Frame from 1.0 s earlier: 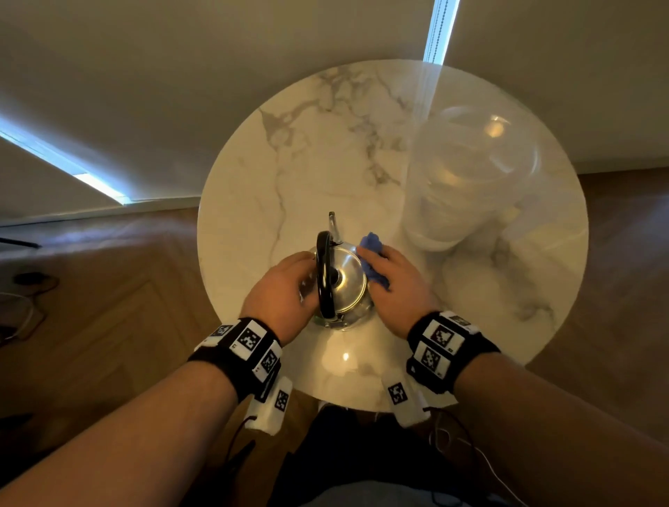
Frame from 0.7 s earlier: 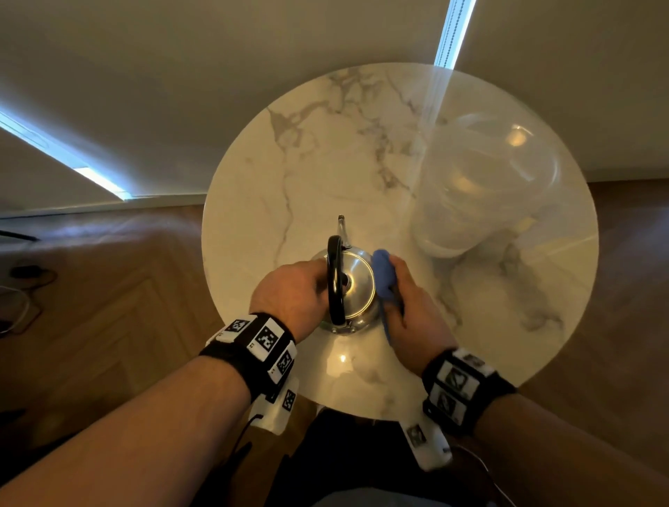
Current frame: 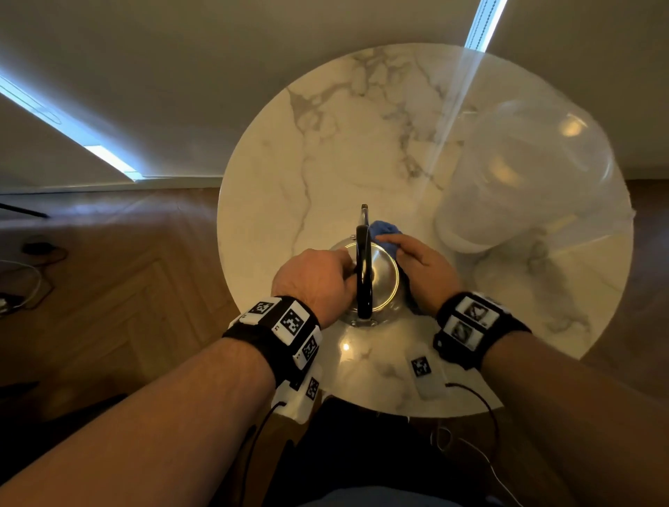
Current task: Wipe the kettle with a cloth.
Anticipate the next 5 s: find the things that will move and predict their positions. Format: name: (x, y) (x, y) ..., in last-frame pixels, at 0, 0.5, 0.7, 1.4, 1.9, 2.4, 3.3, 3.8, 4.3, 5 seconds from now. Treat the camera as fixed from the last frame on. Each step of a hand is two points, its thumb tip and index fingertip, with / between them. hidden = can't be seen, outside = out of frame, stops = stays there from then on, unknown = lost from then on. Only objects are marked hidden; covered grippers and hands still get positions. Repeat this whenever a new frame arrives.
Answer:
steel kettle with black handle: (367, 280) (368, 278) (367, 278) (367, 276) (365, 277) (365, 279) (371, 247) (378, 201) stops
blue cloth: (386, 236) (404, 268) (411, 311) (388, 329) (402, 323) (461, 338) (503, 308) (481, 259) (529, 288) (553, 305)
left hand: (364, 268)/(352, 267) (365, 266)/(352, 267) (366, 268)/(350, 271) (365, 267)/(352, 268) (366, 267)/(351, 269) (363, 274)/(355, 258) (377, 220)/(375, 211) (381, 160)/(380, 153) (525, 261)/(510, 252) (539, 280)/(513, 257)
right hand: (395, 249)/(376, 241) (409, 247)/(390, 235) (409, 291)/(406, 269) (383, 327)/(384, 318) (415, 290)/(414, 283) (469, 291)/(457, 299) (501, 276)/(485, 259) (502, 250)/(497, 226) (553, 260)/(564, 210) (578, 354)/(586, 315)

